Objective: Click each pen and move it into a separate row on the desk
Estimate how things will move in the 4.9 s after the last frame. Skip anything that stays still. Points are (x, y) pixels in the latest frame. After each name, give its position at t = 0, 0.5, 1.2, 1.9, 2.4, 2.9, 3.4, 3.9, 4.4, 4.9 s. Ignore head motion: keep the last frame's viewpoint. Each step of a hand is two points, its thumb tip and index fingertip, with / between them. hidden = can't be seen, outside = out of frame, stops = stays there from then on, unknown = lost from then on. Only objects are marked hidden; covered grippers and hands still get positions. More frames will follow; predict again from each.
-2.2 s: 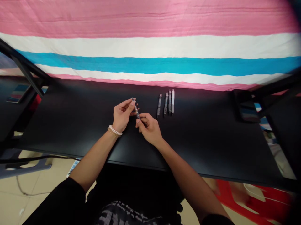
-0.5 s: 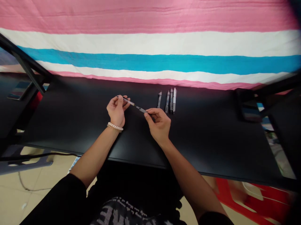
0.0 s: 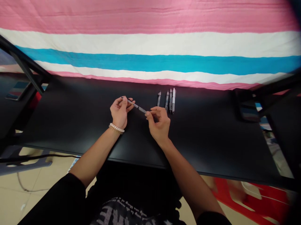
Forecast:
white click pen with grey grip: (174, 101) (174, 101) (174, 101) (174, 101) (165, 99) (139, 115) (138, 120) (138, 121) (136, 124) (140, 128)
clear black click pen: (136, 106) (138, 108) (128, 115) (160, 106) (156, 105) (144, 118) (131, 133) (129, 130) (127, 130) (127, 126)
clear black click pen: (159, 101) (159, 101) (159, 101) (159, 101) (157, 99) hidden hidden hidden (129, 131) (131, 126)
clear black click pen: (167, 101) (167, 101) (167, 101) (167, 101) (160, 97) hidden hidden hidden (132, 130) (134, 125)
clear black click pen: (170, 101) (170, 101) (170, 101) (170, 101) (163, 97) hidden hidden hidden (135, 130) (137, 125)
left hand: (127, 96)/(126, 98) (129, 97)/(128, 98) (116, 96)/(123, 101) (144, 108)/(144, 107) (142, 109)/(142, 110) (137, 104)/(138, 101) (140, 107)/(143, 106) (141, 109)/(143, 108) (143, 111)/(144, 111) (143, 111)/(144, 112)
right hand: (147, 112)/(151, 109) (146, 113)/(150, 109) (134, 124)/(133, 117) (157, 110)/(171, 99) (153, 112)/(160, 100) (127, 130)/(131, 116) (128, 148)/(132, 126) (124, 138)/(132, 122) (129, 140)/(131, 124) (135, 141)/(135, 130)

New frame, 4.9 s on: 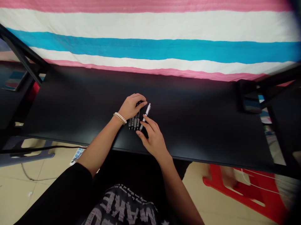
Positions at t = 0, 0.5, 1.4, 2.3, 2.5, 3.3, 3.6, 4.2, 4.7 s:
white click pen with grey grip: (146, 116) (155, 116) (139, 91) (142, 92) (142, 93) (140, 92) stops
left hand: (147, 102)/(147, 103) (144, 98)/(145, 100) (130, 82)/(132, 81) (131, 84)/(132, 85) stops
right hand: (138, 131)/(138, 121) (150, 128)/(148, 127) (149, 99)/(144, 99) (152, 99)/(149, 96) (151, 99)/(151, 96) (150, 101)/(149, 98) (150, 100)/(149, 97) (151, 100)/(149, 100) (152, 99)/(151, 98)

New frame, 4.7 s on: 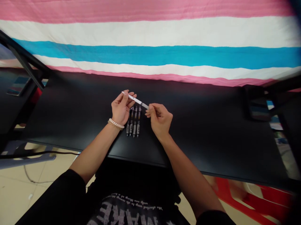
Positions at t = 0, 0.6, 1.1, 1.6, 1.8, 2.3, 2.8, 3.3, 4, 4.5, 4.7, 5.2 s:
white click pen with grey grip: (138, 101) (138, 101) (138, 103) (131, 109) (131, 111) (167, 98) stops
clear black click pen: (139, 121) (139, 121) (139, 121) (139, 121) (139, 121) (139, 121) (139, 119) (145, 104) (141, 105) (140, 103) (140, 102) (138, 102)
left hand: (127, 91)/(129, 91) (128, 91)/(129, 92) (128, 91)/(129, 92) (118, 88)/(123, 97) (117, 89)/(121, 97) (127, 95)/(128, 94) (126, 96)/(124, 97) (131, 92)/(130, 91) (130, 92)/(130, 92) (130, 91)/(129, 92) (129, 91)/(128, 91) (125, 90)/(125, 93)
right hand: (150, 106)/(149, 105) (148, 107)/(155, 101) (149, 108)/(153, 102) (138, 116)/(139, 110) (137, 118)/(136, 112) (170, 106)/(172, 102) (136, 129)/(137, 131) (145, 116)/(142, 114) (145, 112)/(150, 106) (148, 111)/(152, 107) stops

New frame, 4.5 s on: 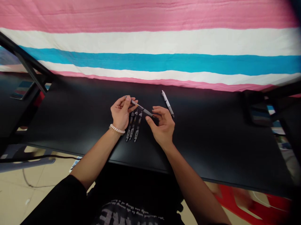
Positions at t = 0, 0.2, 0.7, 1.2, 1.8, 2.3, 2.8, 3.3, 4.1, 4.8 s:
clear black click pen: (138, 126) (138, 126) (138, 126) (138, 126) (138, 126) (138, 126) (138, 126) (139, 126) (141, 109) (141, 108)
clear black click pen: (142, 108) (141, 107) (140, 107) (141, 109) (143, 109) (132, 119) (152, 103) (163, 103) stops
left hand: (131, 96)/(130, 97) (131, 96)/(130, 96) (126, 95)/(126, 97) (131, 97)/(131, 98) (132, 98)/(132, 99) (118, 96)/(124, 104) (136, 100)/(137, 96) (132, 102)/(130, 102) (136, 100)/(136, 98) (134, 98)/(133, 97)
right hand: (149, 116)/(153, 112) (150, 115)/(151, 113) (151, 115)/(153, 113) (151, 115)/(157, 109) (150, 116)/(152, 112) (137, 125)/(135, 122) (156, 114)/(154, 111) (135, 132)/(137, 131) (148, 115)/(145, 113) (150, 115)/(149, 113)

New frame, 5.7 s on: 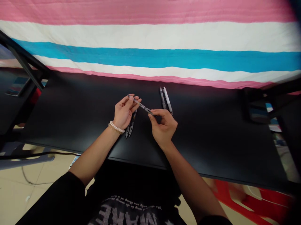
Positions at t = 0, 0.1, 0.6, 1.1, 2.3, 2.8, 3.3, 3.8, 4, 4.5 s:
clear black click pen: (132, 124) (132, 124) (132, 124) (132, 124) (132, 124) (138, 115) (137, 110) (137, 110) (137, 109) (137, 107)
clear black click pen: (142, 106) (142, 106) (141, 107) (140, 108) (161, 102) stops
left hand: (133, 95)/(133, 95) (134, 95)/(133, 95) (132, 95)/(132, 94) (133, 96)/(133, 94) (119, 92)/(126, 93) (126, 95)/(126, 96) (134, 95)/(133, 93) (131, 94)/(130, 92) stops
right hand: (151, 113)/(152, 114) (151, 112)/(152, 113) (151, 112)/(155, 109) (149, 113)/(151, 112) (159, 109)/(161, 107) (138, 123)/(138, 123) (142, 115)/(141, 113) (145, 114)/(143, 113) (143, 115)/(142, 113) (144, 114)/(148, 111)

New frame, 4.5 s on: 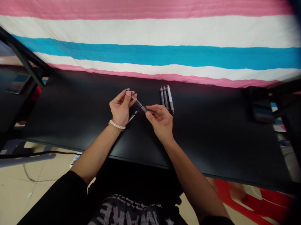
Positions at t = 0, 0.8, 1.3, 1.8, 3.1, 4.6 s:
clear black click pen: (131, 119) (131, 119) (131, 119) (131, 119) hidden (138, 103)
clear black click pen: (140, 104) (137, 102) (140, 104) (140, 105) (157, 102) (160, 98)
left hand: (131, 91)/(130, 90) (121, 87)/(121, 88) (130, 91)/(130, 91) (131, 91)/(131, 91) (142, 107)/(139, 98) (130, 91)/(130, 91)
right hand: (146, 112)/(150, 110) (148, 111)/(152, 110) (147, 112)/(153, 107) (148, 113)/(153, 108) (156, 110)/(160, 104) (146, 112)/(147, 111)

